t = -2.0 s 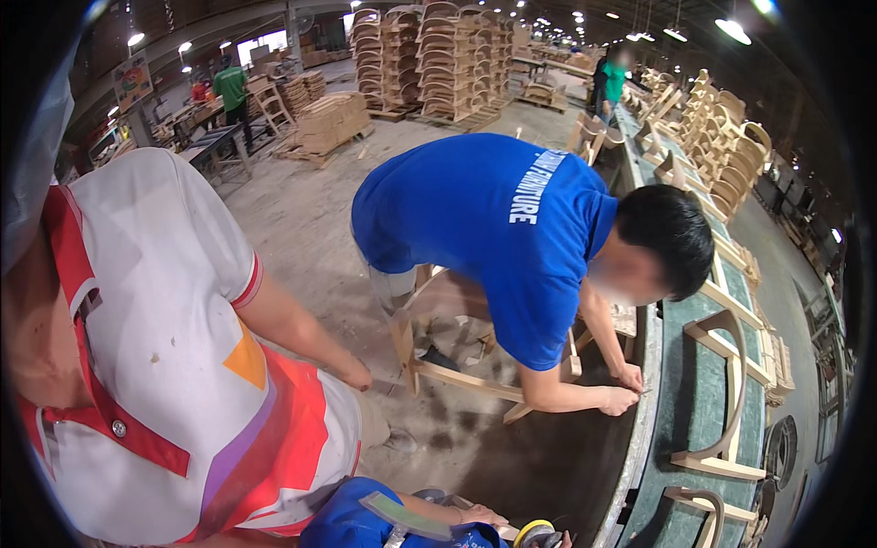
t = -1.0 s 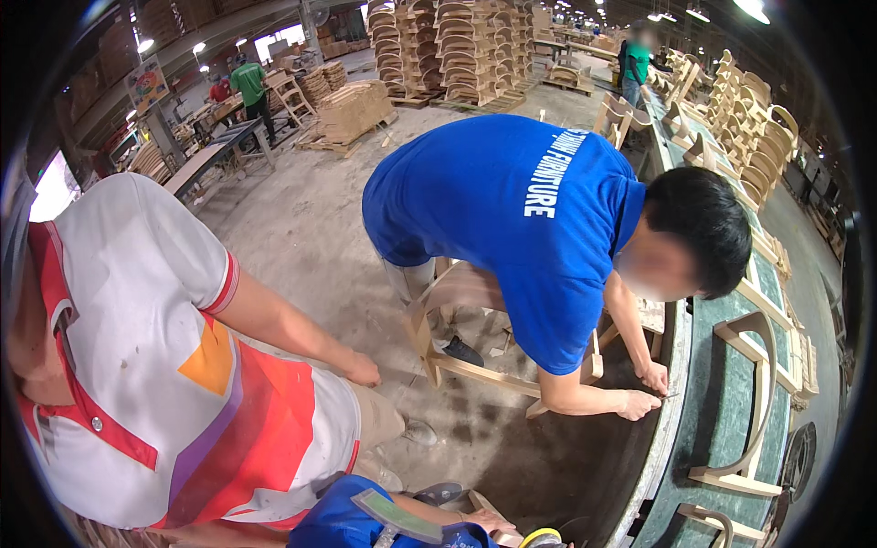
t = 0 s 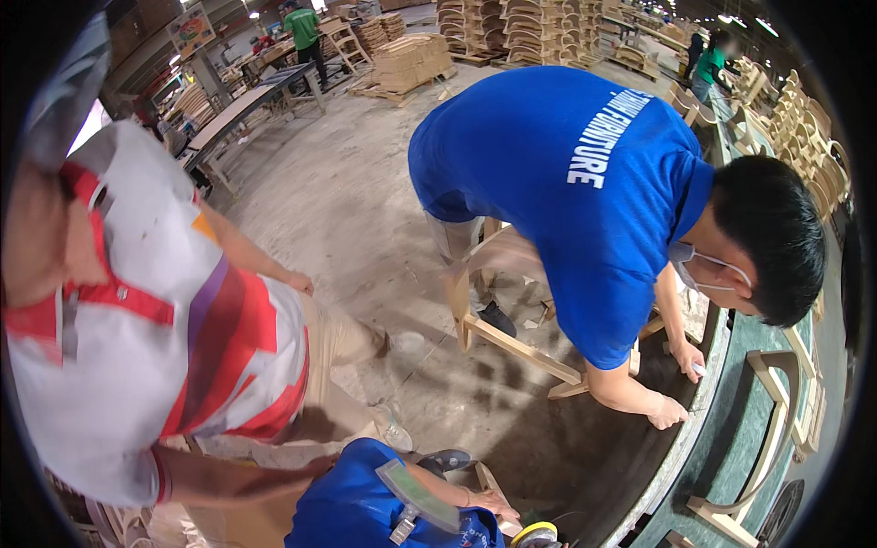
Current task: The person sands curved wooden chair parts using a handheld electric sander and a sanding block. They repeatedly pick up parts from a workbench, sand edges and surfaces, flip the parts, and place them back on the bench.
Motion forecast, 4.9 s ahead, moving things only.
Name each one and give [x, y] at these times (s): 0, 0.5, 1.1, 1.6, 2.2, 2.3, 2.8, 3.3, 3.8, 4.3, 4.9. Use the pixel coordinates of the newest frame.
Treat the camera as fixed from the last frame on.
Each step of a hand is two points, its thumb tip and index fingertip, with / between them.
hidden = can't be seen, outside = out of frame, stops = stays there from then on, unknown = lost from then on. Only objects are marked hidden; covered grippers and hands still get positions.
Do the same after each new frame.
handheld orbital sander with yellow pad: [537, 536] [537, 526] [538, 523] [540, 520] [549, 537] [535, 531] [529, 542] [530, 545] outside outside outside
curved wooden chair back frame: [499, 507] hidden hidden hidden [515, 530] [504, 525] outside [498, 511] [509, 544] stops
left hand: [490, 523]/[525, 518] [504, 521]/[529, 509] [505, 523]/[521, 510] [504, 523]/[515, 511] [513, 529]/[517, 518] [499, 524]/[504, 514] [493, 527]/[510, 516] [483, 530]/[509, 522] [417, 496]/[426, 482] [415, 495]/[423, 484] [424, 491]/[428, 480]
right hand: outside/[569, 546] [537, 539]/[574, 535] [538, 533]/[573, 530] [538, 530]/[572, 529] [545, 529]/[577, 519] [534, 535]/[565, 526] outside/[557, 544] outside outside outside outside

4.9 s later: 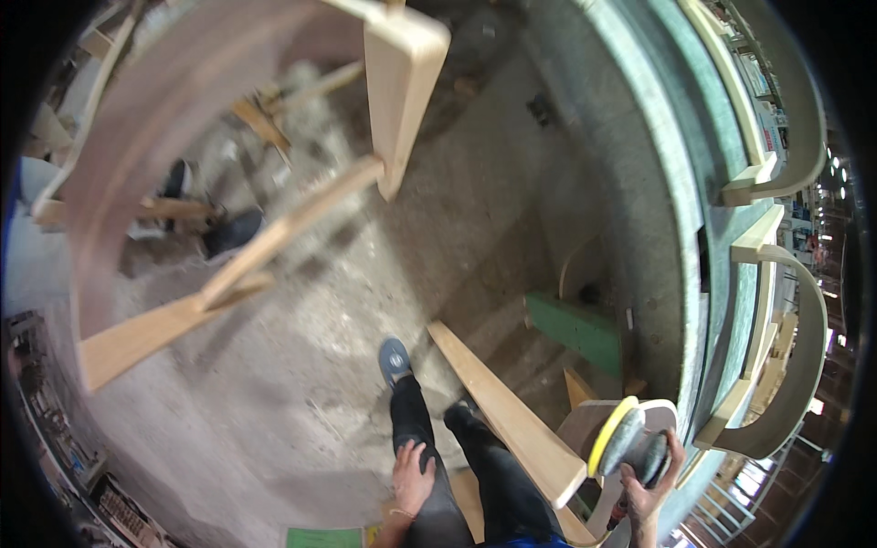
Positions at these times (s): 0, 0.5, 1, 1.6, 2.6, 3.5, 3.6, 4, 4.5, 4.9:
handheld orbital sander with yellow pad: [630, 445] [651, 450] [668, 483] [626, 445] outside [628, 529] [632, 529] [643, 524] [725, 415] [717, 424]
curved wooden chair back frame: [589, 438] [664, 465] [647, 409] [644, 435] [618, 424] [612, 407] [611, 411] [616, 417] [610, 409] [593, 419]
long curved wooden stick: hidden hidden hidden hidden hidden hidden hidden [719, 475] [719, 475] [709, 454]
metal chisel with taped handle: hidden hidden hidden hidden hidden hidden hidden hidden [701, 488] [692, 465]
left hand: [435, 459]/[422, 443] [579, 444]/[577, 409] [557, 417]/[550, 392] [524, 430]/[509, 391] [555, 419]/[535, 388] [551, 414]/[530, 399] [556, 415]/[534, 400] [556, 435]/[546, 409] [563, 430]/[572, 398] [568, 414]/[571, 384]
right hand: [623, 472]/[672, 433] [640, 455]/[683, 414] [656, 485]/[692, 455] [595, 453]/[636, 406] outside [611, 532]/[639, 519] [617, 530]/[644, 519] [621, 528]/[658, 514] [707, 426]/[713, 418] [680, 466]/[691, 467]

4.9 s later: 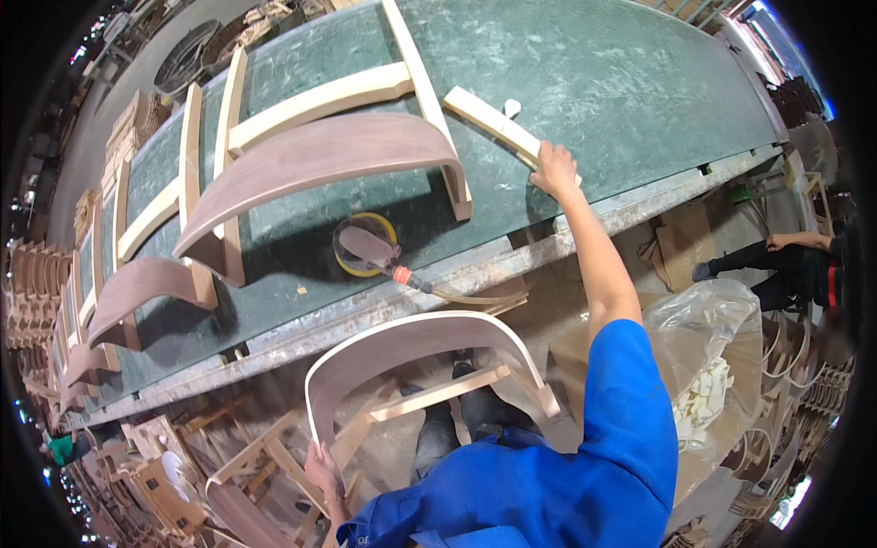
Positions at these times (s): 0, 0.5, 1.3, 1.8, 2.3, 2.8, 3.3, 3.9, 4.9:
curved wooden chair back frame: [411, 342] [424, 339] [326, 424] stops
long curved wooden stick: [510, 136] [525, 163] [311, 475] [373, 462] [442, 436] [450, 432] [441, 431] [282, 475] [315, 462]
metal chisel with taped handle: [529, 162] [524, 204] [312, 465] [271, 447] [289, 434] [292, 428] stops
left hand: [324, 443]/[313, 436] [329, 411]/[316, 396] [346, 460]/[339, 442] [295, 448]/[289, 426] [313, 443]/[313, 421] [314, 441]/[322, 426] [314, 442]/[321, 428] [318, 442]/[325, 430] [315, 449]/[324, 439]
right hand: [537, 172]/[547, 146] [519, 200]/[514, 194] [313, 450]/[307, 423] [390, 454]/[395, 385] [467, 443]/[481, 395] [479, 437]/[490, 413] [467, 436]/[480, 405] [331, 476]/[310, 423] [333, 471]/[339, 393]

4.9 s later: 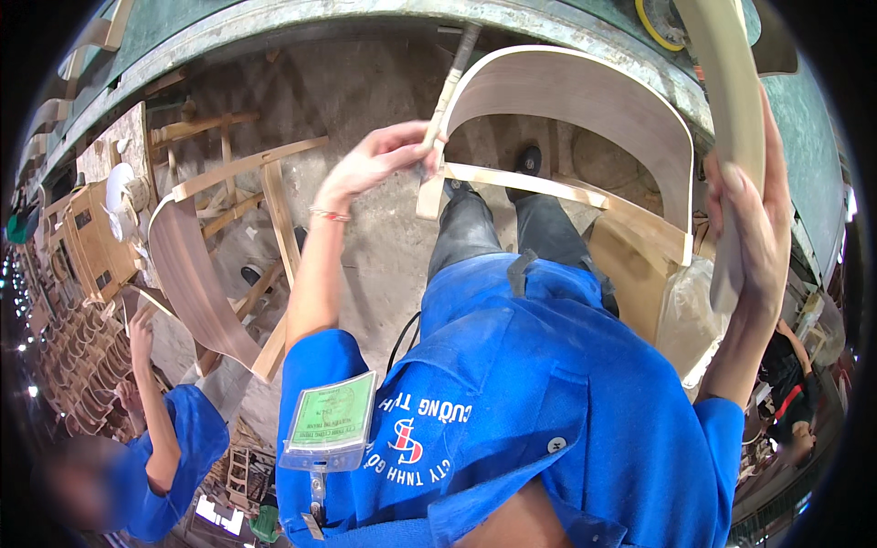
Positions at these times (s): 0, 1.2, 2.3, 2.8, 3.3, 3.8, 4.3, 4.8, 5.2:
long curved wooden stick: [737, 123] [641, 112] [752, 268] [787, 341] [782, 333] [780, 321] [792, 294] [809, 306] [778, 267]
metal chisel with taped handle: [447, 96] [441, 95] [396, 91] [684, 167] [688, 170] [685, 170] [692, 180] [694, 182] [696, 190]
left hand: [430, 148]/[445, 141] [434, 152]/[447, 141] [433, 128]/[442, 112] [701, 217]/[702, 207] [698, 217]/[697, 208] [697, 215]/[696, 208] [697, 222]/[696, 215] [696, 222]/[698, 217] [698, 231]/[699, 229]
right hand: [725, 155]/[744, 84] [618, 172]/[636, 80] [728, 285]/[751, 257] [757, 358]/[775, 342] [752, 354]/[766, 340] [753, 346]/[766, 327] [768, 322]/[790, 292] [787, 312]/[808, 280] [765, 316]/[781, 276]

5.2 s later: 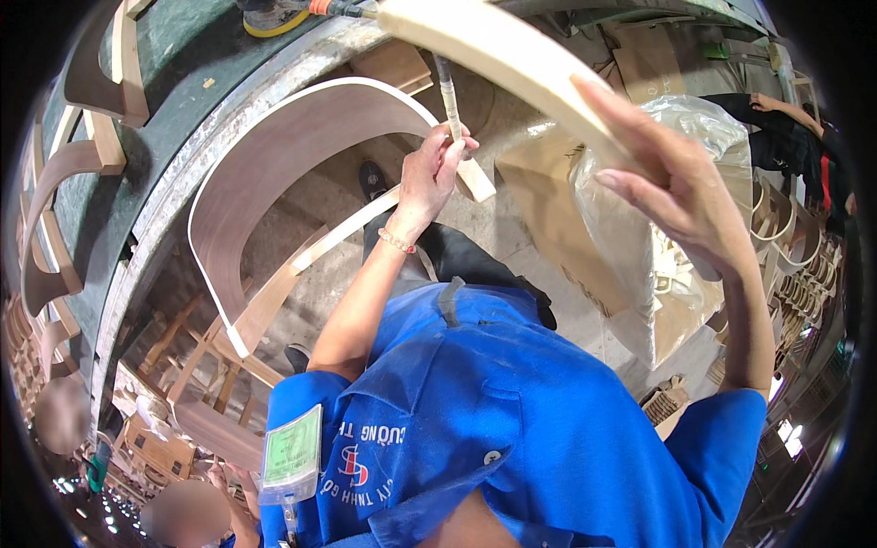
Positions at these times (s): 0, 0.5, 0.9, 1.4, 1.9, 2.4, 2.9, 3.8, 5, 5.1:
handheld orbital sander with yellow pad: [274, 15] [274, 15] [274, 15] [274, 15] [274, 15] [274, 15] outside [252, 90] [216, 312] [212, 298]
curved wooden chair back frame: [290, 141] [290, 145] [269, 161] [269, 161] [263, 170] [251, 194] [262, 175] [249, 186] [251, 165] [268, 203]
long curved wooden stick: [555, 85] [666, 153] [545, 185] [248, 20] [153, 59] stops
metal chisel with taped handle: [448, 96] [514, 183] [463, 215] [181, 46] [142, 55] stops
left hand: [465, 146]/[472, 139] [454, 203]/[467, 188] [439, 254]/[445, 241] [164, 66]/[143, 67] [240, 295]/[239, 290] [232, 312]/[230, 295] [239, 309]/[238, 295] [252, 333]/[247, 321] [271, 317]/[251, 310] [269, 318]/[248, 310]
right hand: [608, 185]/[592, 84] [650, 197]/[681, 134] [565, 239]/[570, 170] [259, 47]/[257, 1] [458, 142]/[452, 121] [417, 30]/outside [375, 16]/outside [290, 63]/[238, 33] [216, 307]/[197, 319] [207, 304]/[198, 309]

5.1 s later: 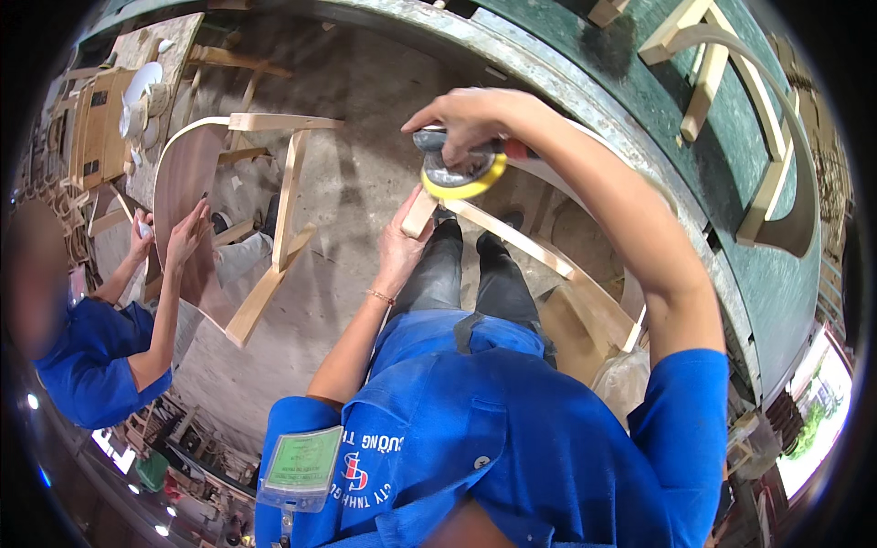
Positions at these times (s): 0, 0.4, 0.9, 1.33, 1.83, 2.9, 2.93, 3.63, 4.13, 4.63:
handheld orbital sander with yellow pad: [460, 162] [460, 151] [444, 153] [476, 141] [647, 201] [730, 145] stops
curved wooden chair back frame: [565, 192] [573, 200] [594, 169] [600, 173] [549, 150] [542, 180] [546, 181] [554, 155] [568, 155] [566, 154]
small white glue bottle: [788, 243] [788, 243] [788, 243] [788, 243] [788, 243] [788, 243] [788, 243] [735, 238] [634, 234] [471, 216]
left hand: [434, 224]/[420, 190] [430, 223]/[419, 186] [425, 224]/[412, 192] [429, 226]/[416, 188] [408, 209]/[403, 191] [396, 198]/[396, 194] [398, 190]/[398, 187] [398, 200]/[388, 191] [400, 212]/[407, 198] [402, 217]/[407, 202]
right hand: [461, 162]/[412, 132] [455, 149]/[413, 119] [450, 192]/[450, 135] [481, 176]/[496, 110] [643, 213]/[686, 182] [753, 242]/[750, 236] [757, 245]/[755, 240] [753, 267]/[754, 270] [619, 257]/[628, 241] [480, 240]/[486, 223]

